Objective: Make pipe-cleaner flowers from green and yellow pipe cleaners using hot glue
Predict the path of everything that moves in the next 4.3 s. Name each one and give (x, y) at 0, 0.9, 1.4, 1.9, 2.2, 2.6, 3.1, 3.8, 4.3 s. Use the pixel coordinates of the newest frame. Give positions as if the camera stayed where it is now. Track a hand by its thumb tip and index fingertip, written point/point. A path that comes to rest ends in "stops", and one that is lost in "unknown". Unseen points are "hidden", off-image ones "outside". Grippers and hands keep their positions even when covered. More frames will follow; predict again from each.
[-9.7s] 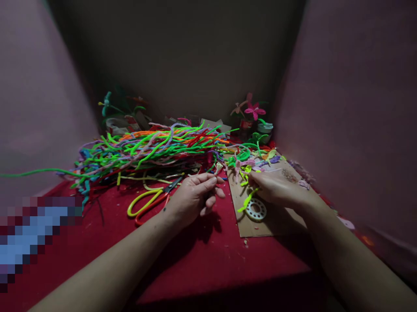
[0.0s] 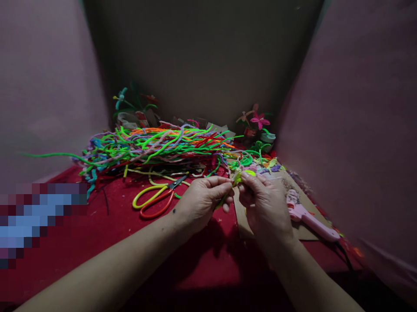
white flower stamen on wire stem: (235, 177) (225, 165) (225, 166) (223, 166) (234, 176) (230, 169) (226, 164) stops
yellow pipe-cleaner petal: (242, 175) (232, 161) (231, 163) (230, 162) (241, 172) (239, 167) (234, 163) stops
yellow pipe-cleaner petal: (257, 181) (257, 181) (257, 181) (266, 173) (241, 185) (242, 181) (246, 172) (240, 170) (240, 174)
yellow pipe-cleaner petal: (264, 184) (264, 184) (257, 191) (259, 182) stops
pink hot glue gun: (308, 218) (308, 218) (308, 218) (308, 218) (308, 218) (308, 218) (300, 213) (335, 211) (271, 205)
left hand: (235, 186)/(235, 190) (226, 175)/(223, 181) (223, 176)/(222, 181) (224, 175)/(224, 178) (233, 183)/(235, 187) (231, 180)/(235, 186) (228, 175)/(228, 180) (227, 175)/(225, 181) (226, 177)/(225, 183)
right hand: (241, 174)/(244, 182) (267, 180)/(264, 182) (266, 182)/(261, 184) (270, 172)/(266, 172) (245, 184)/(246, 180) (246, 179)/(245, 174) (303, 209)/(301, 197) (314, 223)/(307, 203) (267, 218)/(250, 186)

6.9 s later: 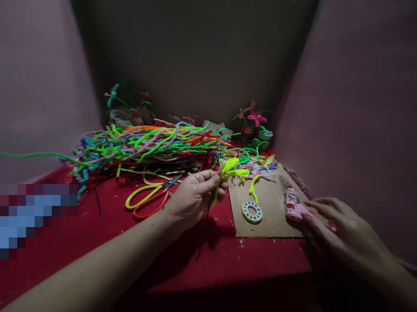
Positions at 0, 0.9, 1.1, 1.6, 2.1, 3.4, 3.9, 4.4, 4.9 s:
white flower stamen on wire stem: (222, 166) (227, 171) (227, 171) (229, 171) (229, 172) (231, 176) stops
yellow pipe-cleaner petal: (231, 164) (239, 170) (239, 170) (240, 169) (236, 168) (235, 166) (232, 164) (230, 163) (225, 164)
yellow pipe-cleaner petal: (240, 172) (247, 177) (247, 175) (253, 175) (247, 177) (247, 181) (249, 176) (249, 174) (246, 171)
pink hot glue gun: (301, 212) (310, 220) stops
left hand: (223, 177)/(222, 182) (229, 183)/(229, 190) (230, 184)/(232, 188) (229, 183)/(232, 186) (227, 182)/(226, 186) (231, 191)/(228, 195) (233, 191)/(226, 192) (235, 189)/(231, 195) (233, 189)/(228, 199)
right hand: (304, 218)/(296, 208) (232, 186)/(229, 185) (232, 184)/(233, 183) (237, 181)/(241, 185) (229, 186)/(228, 193) (230, 187)/(231, 183) (231, 189)/(238, 181) (234, 188)/(235, 188) (236, 191)/(229, 200)

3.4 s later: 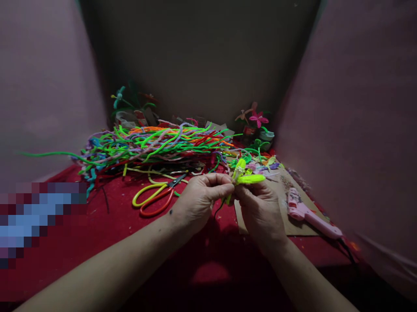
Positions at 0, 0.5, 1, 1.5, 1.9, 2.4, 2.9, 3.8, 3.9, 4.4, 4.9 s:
white flower stamen on wire stem: (237, 175) (236, 177) (237, 175) (237, 174) (230, 162) (221, 159) (228, 165) stops
yellow pipe-cleaner petal: (240, 166) (237, 163) (235, 162) (231, 163) (225, 152) (215, 153) (223, 160) stops
yellow pipe-cleaner petal: (251, 179) (254, 174) (254, 173) (251, 170) (243, 157) (230, 155) (237, 163) stops
yellow pipe-cleaner petal: hidden hidden hidden hidden hidden (258, 181) (247, 176) (251, 175) (251, 174) (247, 174) (247, 175)
pink hot glue gun: (311, 218) (311, 218) (311, 218) (311, 218) (311, 218) (311, 218) (307, 214) (303, 211) (303, 210) (314, 222) (292, 214)
left hand: (236, 189)/(233, 193) (239, 189)/(231, 190) (241, 187)/(237, 193) (239, 187)/(234, 197) (229, 175)/(225, 184) (221, 172)/(219, 177) (230, 178)/(232, 182) (229, 178)/(228, 183) (228, 177)/(226, 183) (229, 179)/(227, 183) (231, 179)/(230, 184)
right hand: (235, 185)/(236, 182) (237, 187)/(243, 179) (239, 186)/(241, 185) (241, 189)/(235, 198) (257, 175)/(248, 167) (261, 176)/(257, 178) (260, 176)/(252, 174) (309, 220)/(307, 207) (308, 218)/(305, 208) (300, 232)/(282, 198) (279, 228)/(266, 195)

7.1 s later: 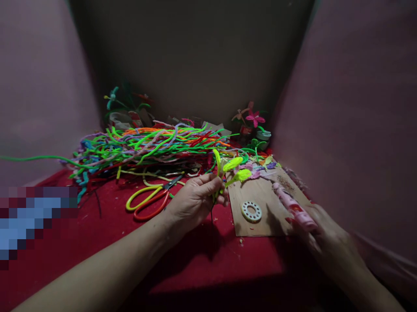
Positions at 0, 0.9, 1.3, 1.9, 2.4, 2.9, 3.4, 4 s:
white flower stamen on wire stem: (222, 165) (224, 169) (225, 171) (229, 170) (229, 171) (233, 171) (240, 170) (214, 147)
yellow pipe-cleaner petal: (217, 158) (219, 162) (218, 162) (222, 163) (223, 165) (223, 167) (227, 169) (205, 142)
yellow pipe-cleaner petal: (233, 164) (235, 166) (235, 166) (235, 162) (233, 162) (231, 161) (232, 161) (211, 140)
yellow pipe-cleaner petal: (242, 175) (248, 179) (260, 174) (246, 170) (243, 167) (245, 165) (248, 164) (222, 142)
pink hot glue gun: (295, 209) (310, 216) stops
left hand: (225, 181)/(225, 184) (227, 183)/(228, 188) (228, 184)/(228, 189) (228, 186)/(228, 191) (232, 189)/(229, 195) (235, 190)/(226, 198) (245, 195)/(242, 197) (219, 168)/(216, 172)
right hand: (297, 220)/(291, 207) (239, 197)/(233, 190) (240, 187)/(242, 194) (231, 187)/(225, 182) (231, 187)/(226, 182) (230, 188)/(233, 183) (235, 190)/(238, 189) (248, 164)/(246, 164)

